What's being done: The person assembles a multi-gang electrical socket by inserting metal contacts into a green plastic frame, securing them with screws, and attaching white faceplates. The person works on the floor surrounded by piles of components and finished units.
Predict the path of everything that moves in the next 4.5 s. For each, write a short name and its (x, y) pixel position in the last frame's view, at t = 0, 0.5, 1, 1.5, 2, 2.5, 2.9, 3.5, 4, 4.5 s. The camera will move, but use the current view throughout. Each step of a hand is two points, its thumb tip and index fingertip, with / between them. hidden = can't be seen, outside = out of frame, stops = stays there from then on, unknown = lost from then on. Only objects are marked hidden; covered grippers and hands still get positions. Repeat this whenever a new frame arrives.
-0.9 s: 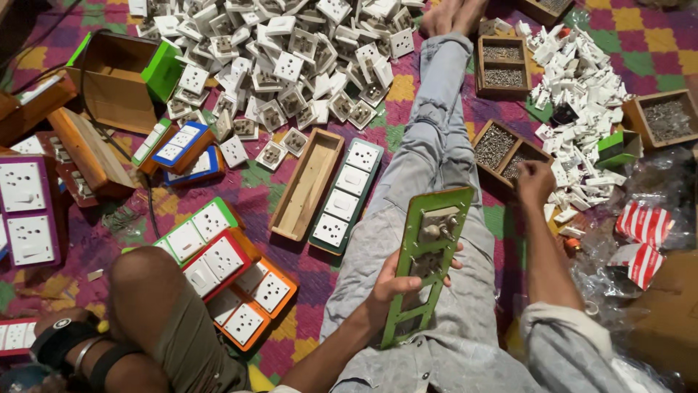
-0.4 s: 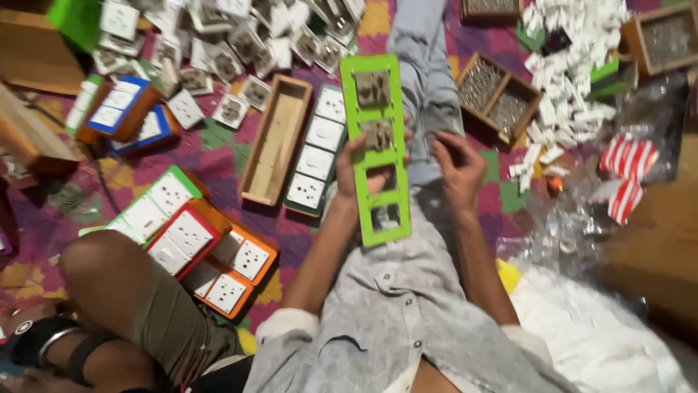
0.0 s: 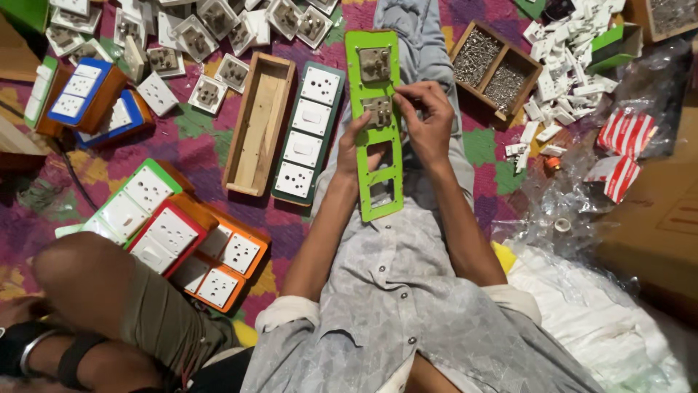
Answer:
green plastic socket frame with fitted modules: (375, 124) (375, 126) (372, 127) (370, 128) (371, 129) (372, 129) (373, 129) (372, 130) (371, 129) (383, 105)
left hand: (364, 114)/(383, 99) (365, 116)/(382, 103) (359, 117)/(376, 104) (356, 117)/(375, 104) (358, 119)/(376, 105) (355, 116)/(376, 105) (356, 116)/(378, 104) (358, 119)/(378, 108) (347, 115)/(375, 101) (370, 118)/(359, 87)
right hand: (398, 98)/(400, 90) (394, 100)/(395, 91) (393, 117)/(394, 102) (391, 117)/(394, 108) (391, 117)/(396, 98) (391, 117)/(394, 100) (392, 117)/(395, 105) (392, 118)/(394, 100) (393, 117)/(394, 108) (410, 181)/(416, 145)

